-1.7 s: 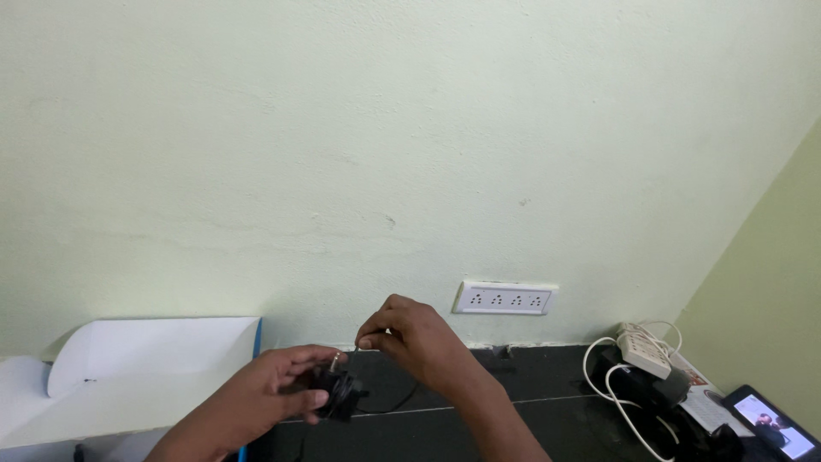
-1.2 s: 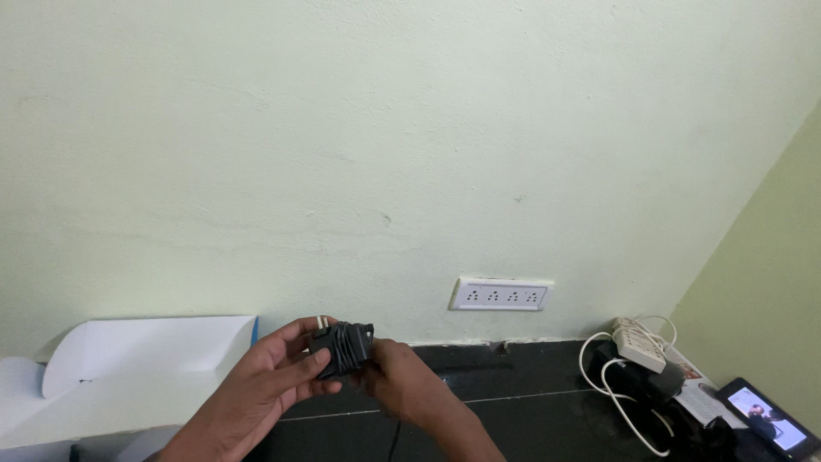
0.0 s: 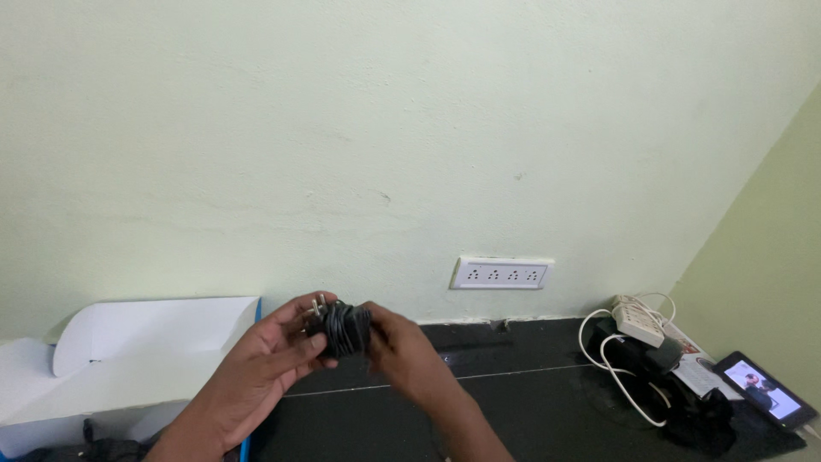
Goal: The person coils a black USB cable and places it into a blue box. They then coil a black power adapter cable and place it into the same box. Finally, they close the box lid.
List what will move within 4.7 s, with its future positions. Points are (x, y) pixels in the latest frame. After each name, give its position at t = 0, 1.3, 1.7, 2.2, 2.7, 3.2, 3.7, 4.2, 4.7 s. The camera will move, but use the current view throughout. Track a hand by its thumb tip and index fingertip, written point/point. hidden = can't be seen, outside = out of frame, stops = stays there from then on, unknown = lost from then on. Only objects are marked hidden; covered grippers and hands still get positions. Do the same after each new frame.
black power adapter with cable: (340, 330) (346, 370) (352, 374) (347, 383) (342, 382) (333, 381) (333, 386) (333, 380) (334, 374)
left hand: (324, 330)/(338, 305) (345, 364)/(357, 338) (338, 354)/(348, 328) (347, 348)/(350, 347) (342, 337)/(354, 357) (317, 327)/(325, 379) (338, 344)/(340, 382) (339, 348)/(344, 358) (349, 348)/(345, 354)
right hand: (364, 329)/(349, 327) (449, 309)/(388, 326) (442, 338)/(405, 317) (432, 333)/(403, 338) (447, 346)/(450, 339) (382, 387)/(367, 368) (383, 382)/(369, 360) (365, 382)/(378, 363) (361, 381)/(376, 363)

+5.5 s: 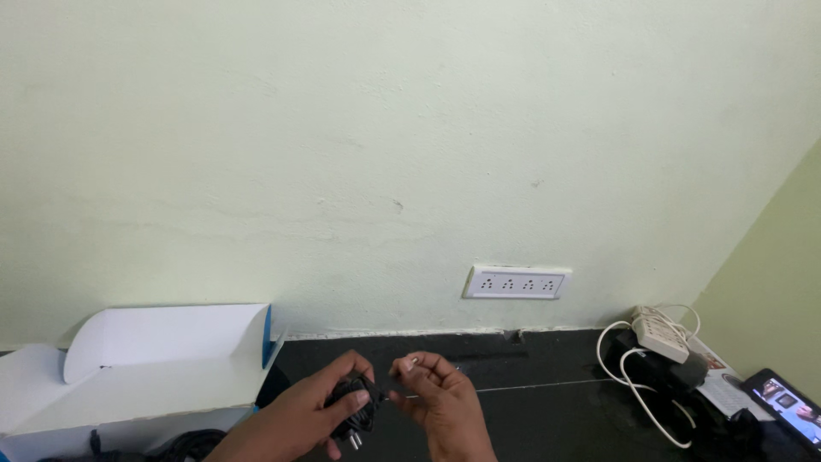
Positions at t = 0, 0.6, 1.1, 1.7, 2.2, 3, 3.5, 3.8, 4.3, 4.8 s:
black power adapter with cable: (351, 406) (321, 376) (339, 380) (345, 368) (340, 370) (326, 400) (323, 403) (320, 401) (331, 416) (329, 418)
left hand: (369, 396)/(369, 392) (340, 351)/(337, 351) (365, 364)/(358, 358) (362, 381)/(363, 344) (357, 389)/(356, 367) (345, 383)/(338, 365) (342, 382)/(339, 370) (339, 378)/(336, 369) (348, 398)/(348, 385) (347, 400)/(343, 388)
right hand: (410, 363)/(405, 365) (381, 367)/(369, 343) (373, 368)/(388, 354) (368, 372)/(369, 360) (378, 347)/(379, 358) (347, 358)/(351, 357) (350, 376)/(339, 363) (351, 369)/(348, 355) (374, 358)/(372, 348) (363, 393)/(360, 387)

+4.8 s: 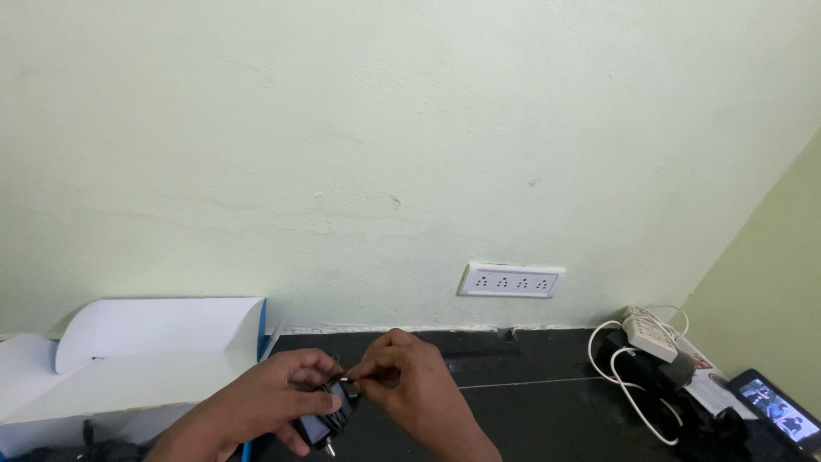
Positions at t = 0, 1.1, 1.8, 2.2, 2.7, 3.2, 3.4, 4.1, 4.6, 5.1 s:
black power adapter with cable: (325, 413) (329, 396) (314, 387) (296, 366) (207, 405) (211, 424) (203, 445) (206, 442) (213, 440) (213, 440)
left hand: (343, 395)/(338, 384) (346, 417)/(344, 377) (333, 384)/(328, 356) (298, 325)/(302, 338) (234, 365)/(217, 367) (188, 420)/(183, 401) (190, 426)/(179, 418) (172, 403)/(184, 407) outside/(74, 380) outside/(1, 437)
right hand: (359, 388)/(356, 382) (366, 369)/(359, 369) (363, 356)/(360, 352) (320, 346)/(327, 342) (225, 390)/(212, 358) (235, 416)/(236, 397) (231, 431)/(237, 416) (251, 432)/(237, 415) (284, 380)/(277, 380) (270, 394)/(255, 391)

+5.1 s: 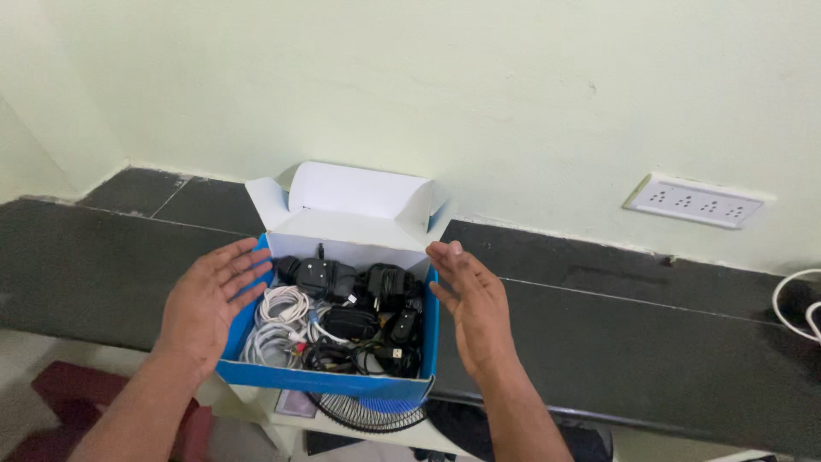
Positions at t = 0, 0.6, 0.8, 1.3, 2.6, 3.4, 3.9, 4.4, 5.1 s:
blue Jio cardboard box with hinged lid: (340, 304) (340, 304) (340, 304) (340, 304) (340, 304) (340, 304) (341, 305) (343, 290) (331, 282)
left hand: (223, 256)/(254, 250) (144, 310)/(182, 298) (134, 318)/(168, 307) (153, 291)/(183, 289) (162, 209)/(197, 222) (231, 179)/(266, 202) (241, 179)/(281, 209) (199, 171)/(239, 191) (194, 156)/(253, 192)
right hand: (458, 251)/(431, 254) (473, 285)/(440, 282) (474, 285)/(440, 280) (462, 274)/(436, 270) (450, 241)/(450, 246) (462, 214)/(452, 229) (431, 225)/(430, 228) (463, 205)/(454, 215) (449, 255)/(459, 205)

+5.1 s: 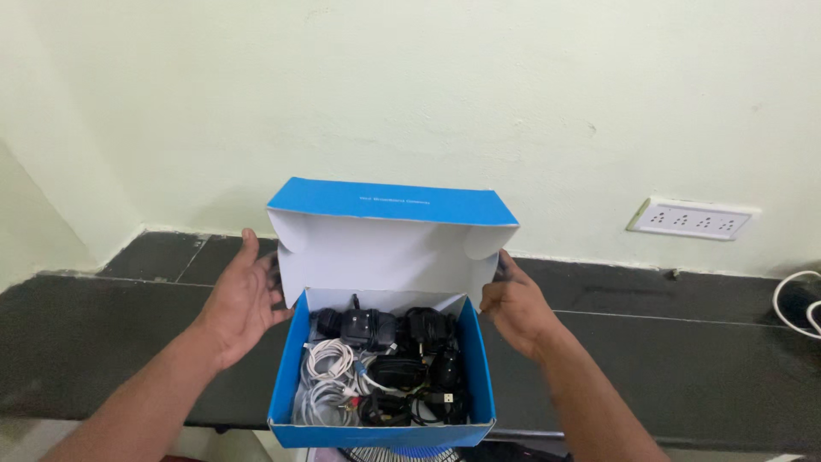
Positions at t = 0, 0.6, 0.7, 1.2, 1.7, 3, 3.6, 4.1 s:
blue Jio cardboard box with hinged lid: (384, 336) (387, 380) (389, 385) (392, 384) (391, 383) (391, 406) (392, 393) (393, 387)
left hand: (246, 228)/(290, 253) (265, 273)/(298, 308) (269, 281)/(298, 317) (274, 333)/(294, 356) (288, 372)/(289, 406) (282, 408)/(267, 421) (286, 391)/(280, 402) (296, 407)/(278, 400)
right hand: (484, 297)/(483, 247) (516, 286)/(490, 301) (513, 291)/(493, 305) (518, 320)/(504, 338) (523, 341)/(524, 385) (489, 416)/(519, 421) (499, 404)/(513, 407) (503, 420)/(510, 416)

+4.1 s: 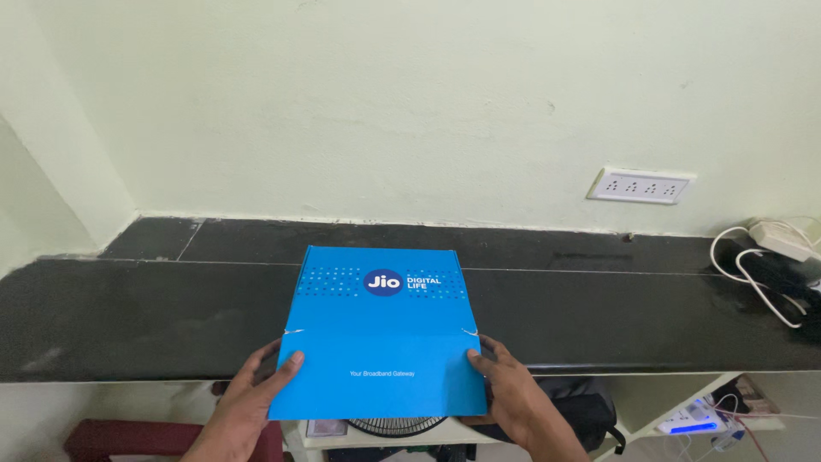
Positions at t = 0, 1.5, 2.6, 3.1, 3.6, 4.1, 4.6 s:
blue Jio cardboard box with hinged lid: (381, 331) (375, 314) (370, 281) stops
left hand: (295, 353)/(276, 355) (305, 388)/(288, 341) (297, 350)/(293, 343) (307, 368)/(296, 338) (302, 363)/(296, 339) stops
right hand: (477, 350)/(484, 350) (446, 378)/(459, 306) (443, 330)/(453, 323) (451, 343)/(452, 328) stops

